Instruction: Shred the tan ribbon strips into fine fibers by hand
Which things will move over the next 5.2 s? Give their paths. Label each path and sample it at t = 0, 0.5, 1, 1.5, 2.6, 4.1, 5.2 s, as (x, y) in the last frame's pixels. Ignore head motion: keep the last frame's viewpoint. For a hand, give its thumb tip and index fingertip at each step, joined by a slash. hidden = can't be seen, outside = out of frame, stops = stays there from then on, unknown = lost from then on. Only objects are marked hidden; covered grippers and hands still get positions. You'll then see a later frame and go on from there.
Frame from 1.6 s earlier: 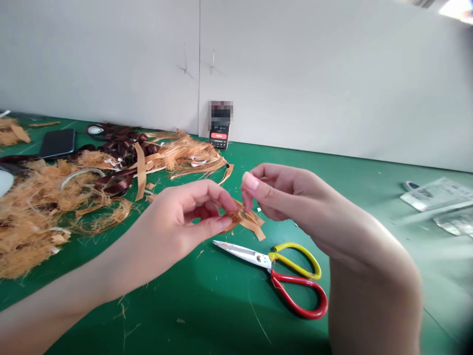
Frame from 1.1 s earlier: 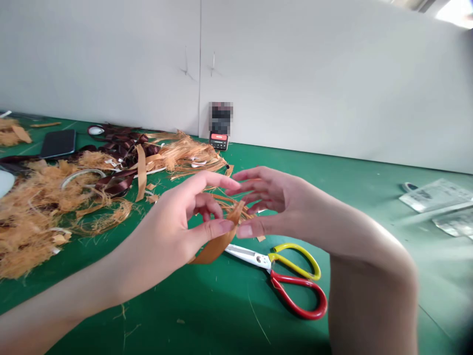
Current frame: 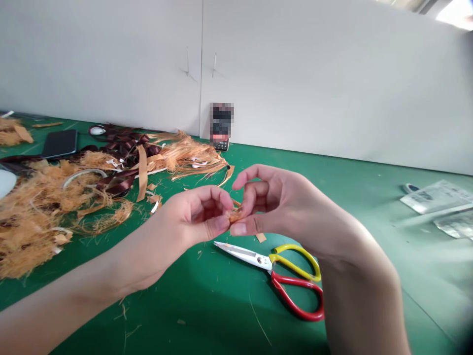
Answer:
tan ribbon strip with frayed end: (235, 215) (214, 228) (200, 231) (196, 228) (228, 207) (210, 224) (209, 230)
left hand: (236, 213)/(232, 216) (224, 196)/(228, 190) (232, 210)/(225, 198) (228, 211)/(222, 194) (231, 212)/(225, 197) (225, 205)/(228, 195) (229, 201)/(228, 186)
right hand: (230, 229)/(237, 191) (228, 218)/(240, 192) (222, 211)/(227, 208) (222, 200)/(227, 207) (229, 196)/(233, 201) (223, 217)/(232, 195) (226, 211)/(235, 185)

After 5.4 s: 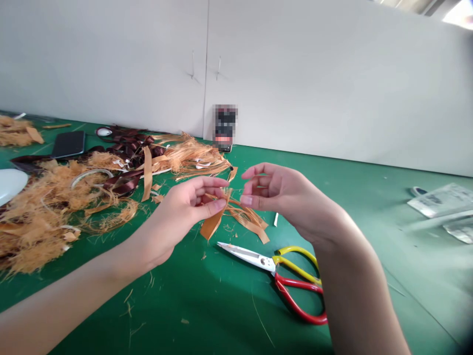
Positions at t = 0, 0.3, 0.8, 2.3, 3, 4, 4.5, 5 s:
tan ribbon strip with frayed end: (210, 226) (208, 226) (208, 226) (222, 227) (229, 232) (234, 227) (241, 233) (253, 229)
left hand: (230, 199)/(228, 185) (229, 199)/(229, 182) (235, 203)/(231, 190) (232, 207)/(236, 195) (235, 200)/(234, 195) (231, 197)/(229, 193) (238, 195)/(234, 196) (224, 197)/(233, 193)
right hand: (237, 203)/(245, 180) (245, 190)/(248, 176) (236, 202)/(234, 197) (231, 207)/(234, 191) (230, 206)/(235, 184) (232, 198)/(237, 176) (230, 215)/(229, 189) (231, 212)/(228, 185)

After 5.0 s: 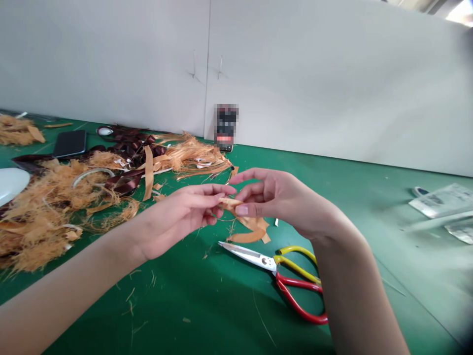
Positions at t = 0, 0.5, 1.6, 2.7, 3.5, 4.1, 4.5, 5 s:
tan ribbon strip with frayed end: (255, 229) (252, 223) (252, 226) (234, 205) (220, 220) (209, 217) (216, 227) (211, 217)
left hand: (226, 197)/(236, 193) (232, 199)/(233, 204) (228, 204)/(235, 186) (228, 190)/(224, 199) (222, 192)/(225, 201) (217, 184)/(222, 181) (223, 191)/(226, 195) (216, 185)/(223, 187)
right hand: (234, 212)/(230, 185) (231, 207)/(234, 184) (234, 213)/(232, 188) (228, 216)/(234, 197) (229, 203)/(220, 204) (226, 201)/(221, 200) (229, 202)/(222, 199) (229, 201)/(227, 204)

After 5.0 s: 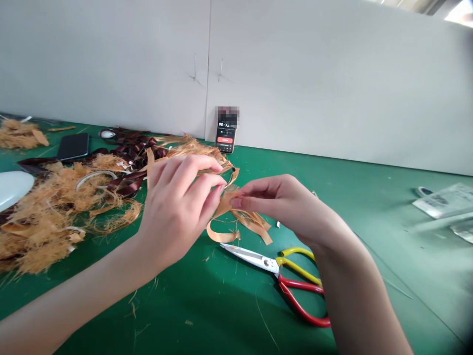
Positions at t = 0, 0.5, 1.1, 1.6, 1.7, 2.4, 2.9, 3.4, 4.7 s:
tan ribbon strip with frayed end: (213, 219) (217, 232) (210, 219) (213, 226) (205, 231) (203, 231) (201, 234) (192, 232) (202, 225)
left hand: (218, 187)/(225, 189) (228, 193)/(232, 199) (218, 186)/(223, 184) (228, 193)/(228, 201) (227, 190)/(228, 200) (223, 191)/(223, 178) (231, 197)/(230, 182) stops
right hand: (231, 203)/(229, 206) (231, 203)/(227, 207) (233, 200)/(228, 207) (229, 208)/(229, 213) (229, 207)/(227, 214) (243, 188)/(241, 191) (249, 184)/(240, 190) (237, 192)/(243, 168) (230, 202)/(235, 175)

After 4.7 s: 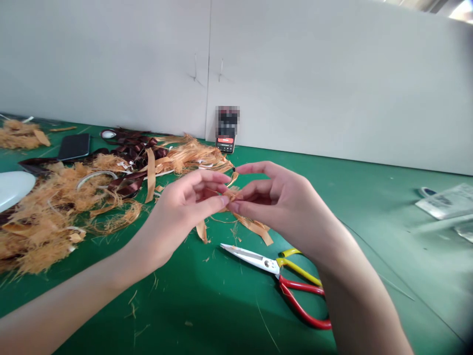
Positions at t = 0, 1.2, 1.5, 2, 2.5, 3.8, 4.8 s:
tan ribbon strip with frayed end: (202, 226) (195, 246) (210, 226) (205, 239) (208, 242) (210, 247) (220, 258)
left hand: (231, 195)/(231, 182) (233, 188)/(218, 214) (229, 187)/(233, 199) (233, 196)/(233, 205) (238, 201)/(240, 207) (243, 206)/(242, 204) (241, 210)/(240, 195)
right hand: (230, 202)/(235, 175) (233, 207)/(235, 179) (236, 201)/(239, 179) (252, 189)/(248, 192) (248, 193)/(240, 205) (247, 197)/(243, 207) (247, 205)/(243, 217)

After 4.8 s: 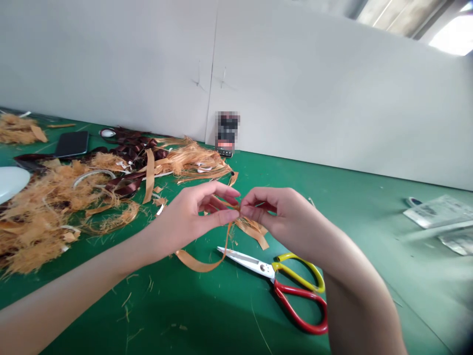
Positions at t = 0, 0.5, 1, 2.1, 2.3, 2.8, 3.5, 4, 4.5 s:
tan ribbon strip with frayed end: (220, 259) (216, 244) (210, 237) (225, 243) (227, 246) (214, 243) (221, 248) stops
left hand: (241, 214)/(240, 199) (234, 208)/(236, 198) (231, 199)/(233, 198) (225, 201)/(226, 191) (222, 200)/(225, 197) (215, 190)/(220, 186) (213, 191)/(218, 201) (219, 192)/(215, 208) (221, 196)/(220, 206)
right hand: (246, 209)/(242, 220) (243, 209)/(238, 220) (226, 207)/(231, 190) (229, 202)/(230, 211) (228, 203)/(225, 210) (228, 203)/(226, 214) (227, 207)/(221, 215) (231, 213)/(225, 222) (230, 212)/(226, 222)

